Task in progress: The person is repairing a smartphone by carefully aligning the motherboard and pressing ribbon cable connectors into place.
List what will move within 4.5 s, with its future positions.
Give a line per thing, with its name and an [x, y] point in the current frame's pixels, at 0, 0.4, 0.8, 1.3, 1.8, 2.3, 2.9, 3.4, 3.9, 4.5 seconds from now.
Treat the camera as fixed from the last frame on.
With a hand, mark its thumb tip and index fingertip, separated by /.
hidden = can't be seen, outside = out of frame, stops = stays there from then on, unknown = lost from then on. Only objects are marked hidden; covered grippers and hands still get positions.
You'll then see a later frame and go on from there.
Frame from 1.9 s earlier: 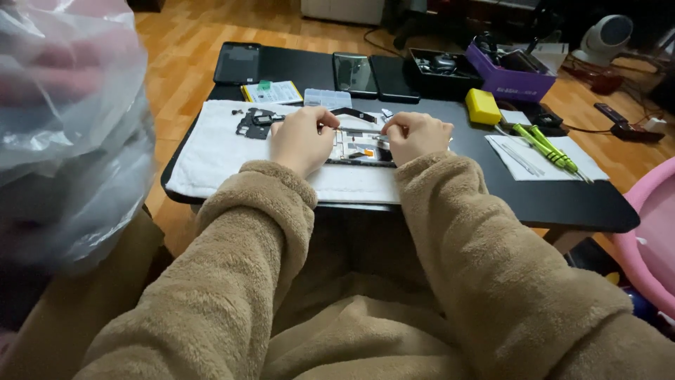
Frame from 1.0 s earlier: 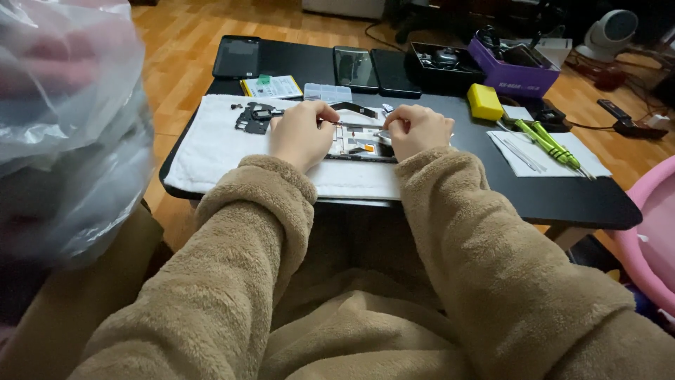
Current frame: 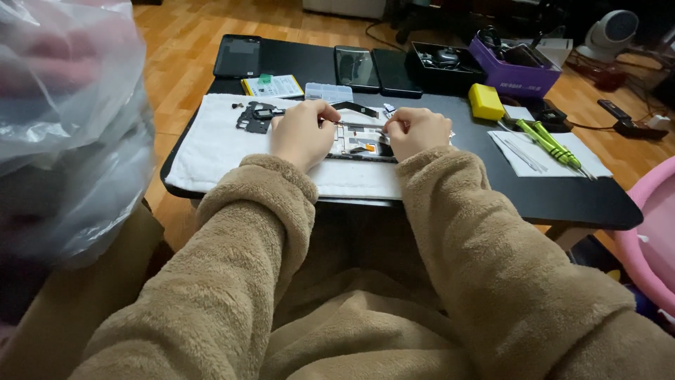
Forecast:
right hand: [393, 123]/[382, 125] [396, 122]/[383, 125] [399, 122]/[381, 115] [400, 118]/[388, 122] [402, 121]/[390, 129] [416, 108]/[397, 99] [410, 125]/[410, 119] [413, 127]/[410, 122] [416, 123]/[406, 123] [412, 129]/[406, 130]

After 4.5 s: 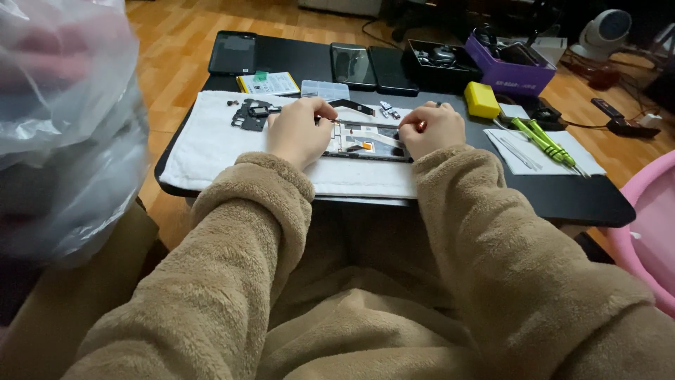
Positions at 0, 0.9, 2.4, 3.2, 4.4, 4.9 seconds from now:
left hand: [321, 122]/[335, 119] [320, 122]/[336, 121] [321, 122]/[336, 119] [321, 122]/[336, 121] [376, 160]/[360, 123] [377, 155]/[351, 113]

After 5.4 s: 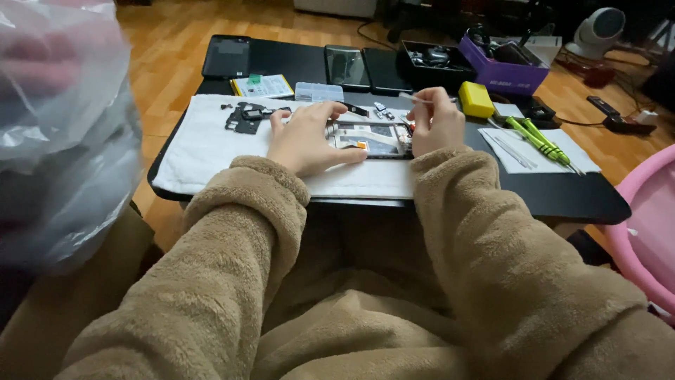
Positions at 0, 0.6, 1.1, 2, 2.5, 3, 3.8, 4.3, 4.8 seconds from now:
thin metal tweezers: [420, 99] [411, 108] [404, 116] [379, 125] [371, 130] stops
left hand: [369, 153]/[345, 110] [316, 121]/[335, 116] [324, 121]/[343, 134] [318, 124]/[335, 130] [324, 126]/[335, 132] stops
right hand: [419, 105]/[413, 101] [416, 110]/[400, 98] [405, 116]/[410, 106] [378, 133]/[372, 129] [384, 128]/[372, 129] stops

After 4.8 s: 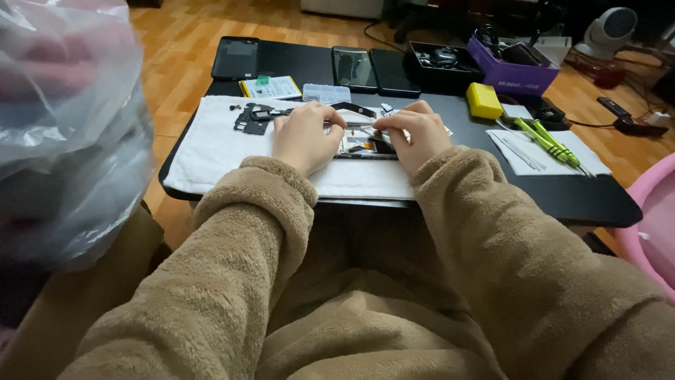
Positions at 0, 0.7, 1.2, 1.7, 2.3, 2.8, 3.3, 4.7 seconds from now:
left hand: [335, 128]/[345, 130] [335, 128]/[343, 131] [334, 127]/[344, 130] [334, 127]/[344, 130] [335, 126]/[344, 129] [334, 127]/[344, 130] [330, 124]/[343, 125] [359, 123]/[351, 131]

